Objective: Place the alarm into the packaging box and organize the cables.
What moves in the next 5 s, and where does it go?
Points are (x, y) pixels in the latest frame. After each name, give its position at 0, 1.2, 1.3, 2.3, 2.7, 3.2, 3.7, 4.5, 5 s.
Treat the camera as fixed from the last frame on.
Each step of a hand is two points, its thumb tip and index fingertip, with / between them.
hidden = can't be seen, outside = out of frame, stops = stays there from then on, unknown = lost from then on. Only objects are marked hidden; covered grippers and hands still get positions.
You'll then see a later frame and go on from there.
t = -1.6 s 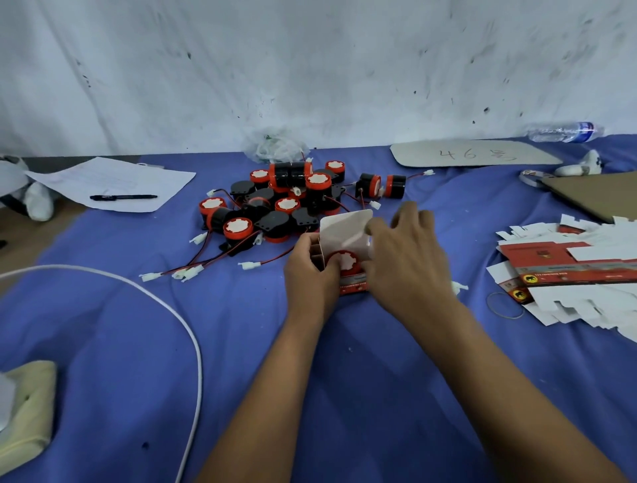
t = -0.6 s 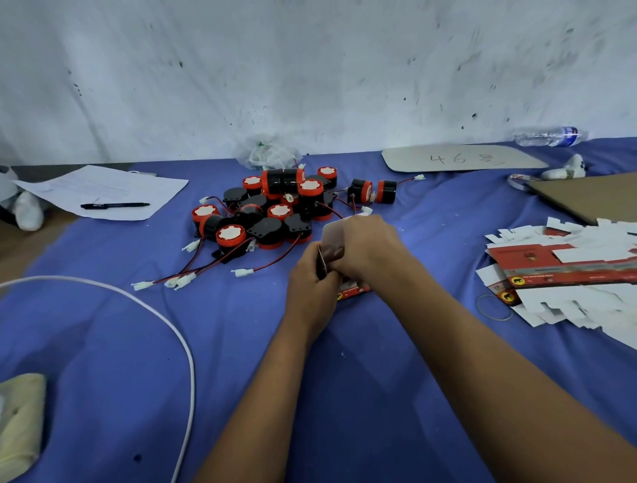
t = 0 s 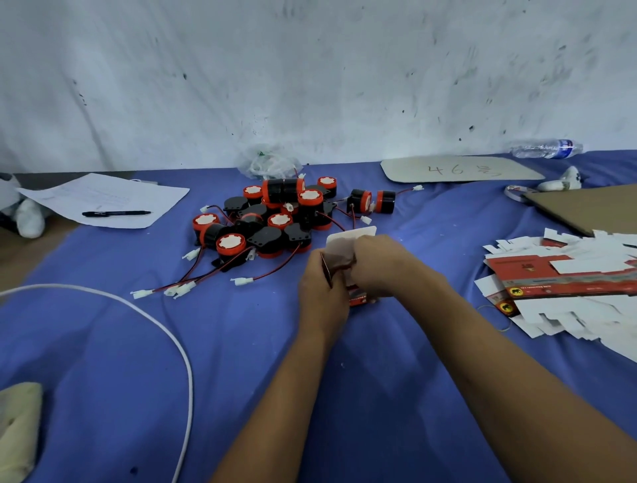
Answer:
red packaging box: (348, 279) (341, 259) (340, 259) (359, 296) (360, 294) (367, 299) (363, 292) (368, 291) (367, 303)
left hand: (335, 271)/(342, 256) (353, 270)/(340, 256) (354, 271)/(340, 256) (352, 278)/(348, 271) (345, 275)/(353, 265) (352, 288)/(361, 264) (342, 266)/(361, 269) (349, 267)/(350, 259) (339, 292)/(358, 283)
right hand: (355, 267)/(359, 265) (362, 256)/(350, 253) (361, 258)/(352, 255) (331, 255)/(350, 275) (343, 266)/(344, 271) (352, 265)/(349, 276) (361, 283)/(356, 294) (388, 267)/(376, 272) (389, 297)/(369, 283)

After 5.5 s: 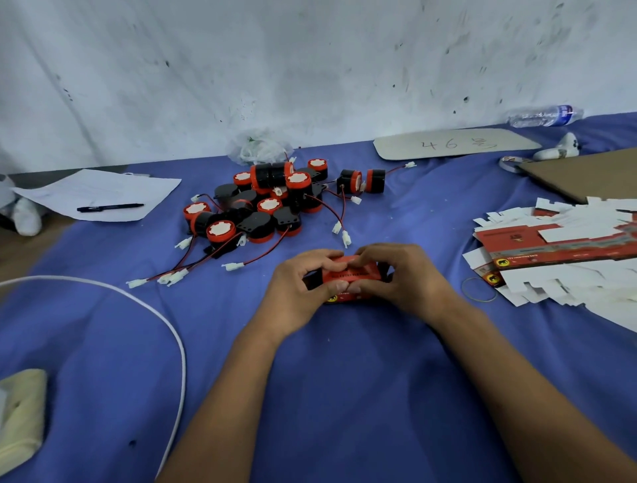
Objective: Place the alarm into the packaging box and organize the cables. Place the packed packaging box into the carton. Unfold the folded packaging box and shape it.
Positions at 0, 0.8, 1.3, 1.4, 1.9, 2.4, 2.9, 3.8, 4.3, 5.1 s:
red packaging box: (351, 277) (347, 275) (346, 275) (345, 274) (347, 273) outside hidden hidden hidden hidden
red packaging box: hidden hidden hidden hidden hidden hidden hidden (535, 246) (540, 249) (346, 249)
left hand: (342, 283)/(342, 264) (344, 297)/(337, 247) (337, 276)/(329, 273) (339, 286)/(334, 278) (344, 288)/(341, 279) outside outside (481, 229)/(472, 231) (509, 229)/(509, 226) (332, 266)/(344, 246)
right hand: (347, 286)/(352, 267) (351, 277)/(335, 255) (361, 270)/(360, 267) (359, 272)/(358, 268) (365, 287)/(363, 282) outside outside (543, 269)/(579, 224) (525, 296)/(551, 216) (345, 232)/(371, 208)

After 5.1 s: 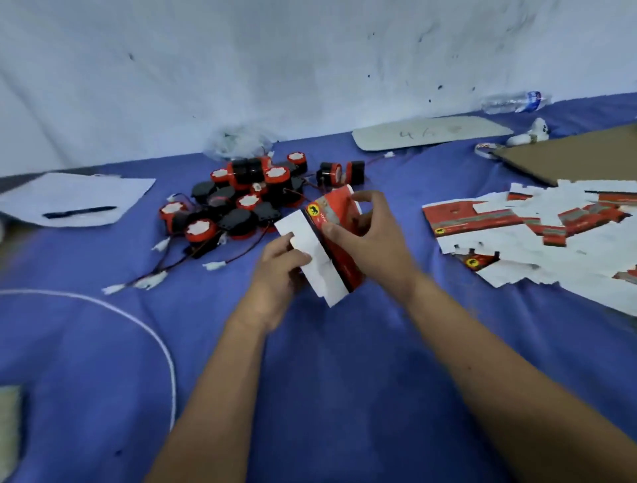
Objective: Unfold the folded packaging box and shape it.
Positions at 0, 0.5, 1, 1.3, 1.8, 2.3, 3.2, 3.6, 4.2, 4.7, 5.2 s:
red packaging box: (326, 242) (314, 245) (325, 227) (320, 232) (320, 242) (326, 252) (345, 233) (344, 240) (347, 235) (321, 239) (327, 241)
left hand: (313, 260)/(323, 239) (291, 243)/(302, 229) (311, 252)/(307, 227) (311, 250)/(299, 227) (282, 247)/(309, 215) (309, 244)/(339, 228) (351, 259)/(327, 214) (341, 256)/(336, 220) (326, 231)/(319, 206) (305, 233)/(303, 217) (313, 228)/(297, 204)
right hand: (324, 225)/(348, 200) (331, 247)/(350, 226) (357, 227)/(356, 224) (354, 229)/(349, 226) (315, 258)/(349, 190) (325, 252)/(327, 225) (356, 231)/(381, 236) (345, 230)/(346, 207) (353, 220)/(337, 205) (349, 210)/(325, 198) (335, 235)/(330, 218)

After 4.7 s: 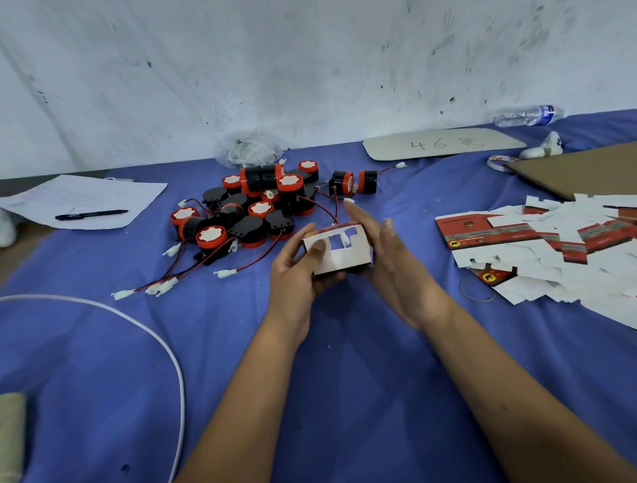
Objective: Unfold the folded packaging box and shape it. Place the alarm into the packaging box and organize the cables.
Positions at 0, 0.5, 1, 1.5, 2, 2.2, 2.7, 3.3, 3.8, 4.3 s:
red packaging box: (338, 249) (344, 251) (327, 249) (338, 245) (341, 238) (348, 245) (352, 251) (351, 248) (321, 250) (318, 258)
left hand: (322, 242)/(319, 226) (331, 238)/(315, 213) (324, 229)/(321, 213) (321, 238)/(329, 212) (338, 246)/(351, 225) (345, 257)/(343, 213) (352, 277)/(344, 218) (357, 270)/(347, 214) (317, 248)/(315, 237) (289, 265)/(302, 250)
right hand: (371, 221)/(343, 207) (352, 245)/(348, 228) (331, 265)/(349, 264) (342, 242)/(348, 242) (368, 221)/(337, 229) (350, 239)/(347, 237) (350, 244)/(348, 234) (349, 241)/(354, 237) (329, 294)/(327, 294) (372, 212)/(367, 176)

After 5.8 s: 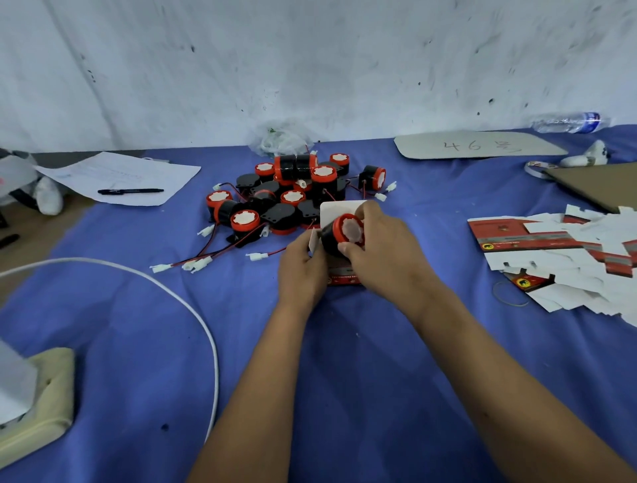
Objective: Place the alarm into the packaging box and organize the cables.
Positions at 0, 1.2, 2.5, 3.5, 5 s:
red packaging box: (340, 259) (352, 253) (350, 252) (361, 252) (361, 255)
red and black wired alarm: (343, 234) (355, 248) hidden hidden hidden
left hand: (321, 232)/(337, 247) (359, 247)/(348, 239) (355, 262)/(352, 255) (344, 258)/(345, 256) (350, 261)/(364, 244)
right hand: (340, 241)/(357, 221) (376, 230)/(379, 214) (368, 233)/(363, 228) (335, 254)/(353, 270) (360, 268)/(365, 290)

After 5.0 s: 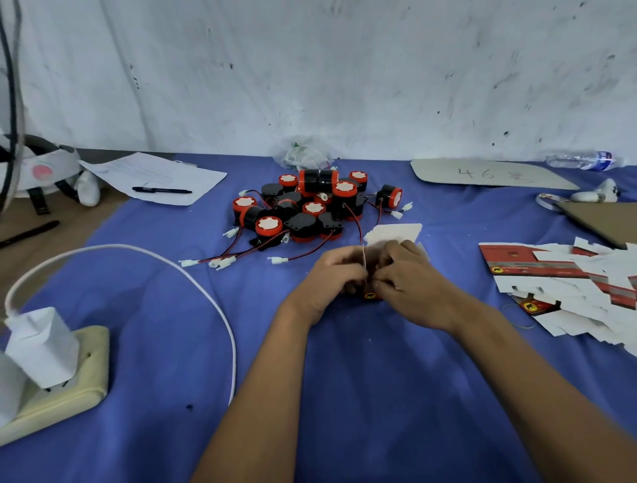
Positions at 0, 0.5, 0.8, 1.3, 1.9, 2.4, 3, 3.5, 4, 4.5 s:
red packaging box: (378, 267) (388, 273) (386, 272) (388, 269) (389, 263) (386, 284) (383, 286) (383, 285) (385, 282) (379, 283)
left hand: (367, 271)/(381, 257) (379, 264)/(375, 258) (375, 263)/(377, 240) (374, 259)/(385, 252) (377, 264)/(385, 253) (366, 258)/(372, 273) (375, 292)/(374, 278) (378, 297)/(375, 268) (386, 299)/(379, 266) (378, 285)/(370, 270)
right hand: (376, 279)/(379, 300) (430, 251)/(426, 244) (395, 267)/(395, 246) (401, 265)/(391, 257) (397, 270)/(408, 233) (405, 289)/(395, 276) (383, 297)/(382, 272) (386, 282)/(382, 261) (384, 287)/(381, 264) (392, 277)/(375, 264)

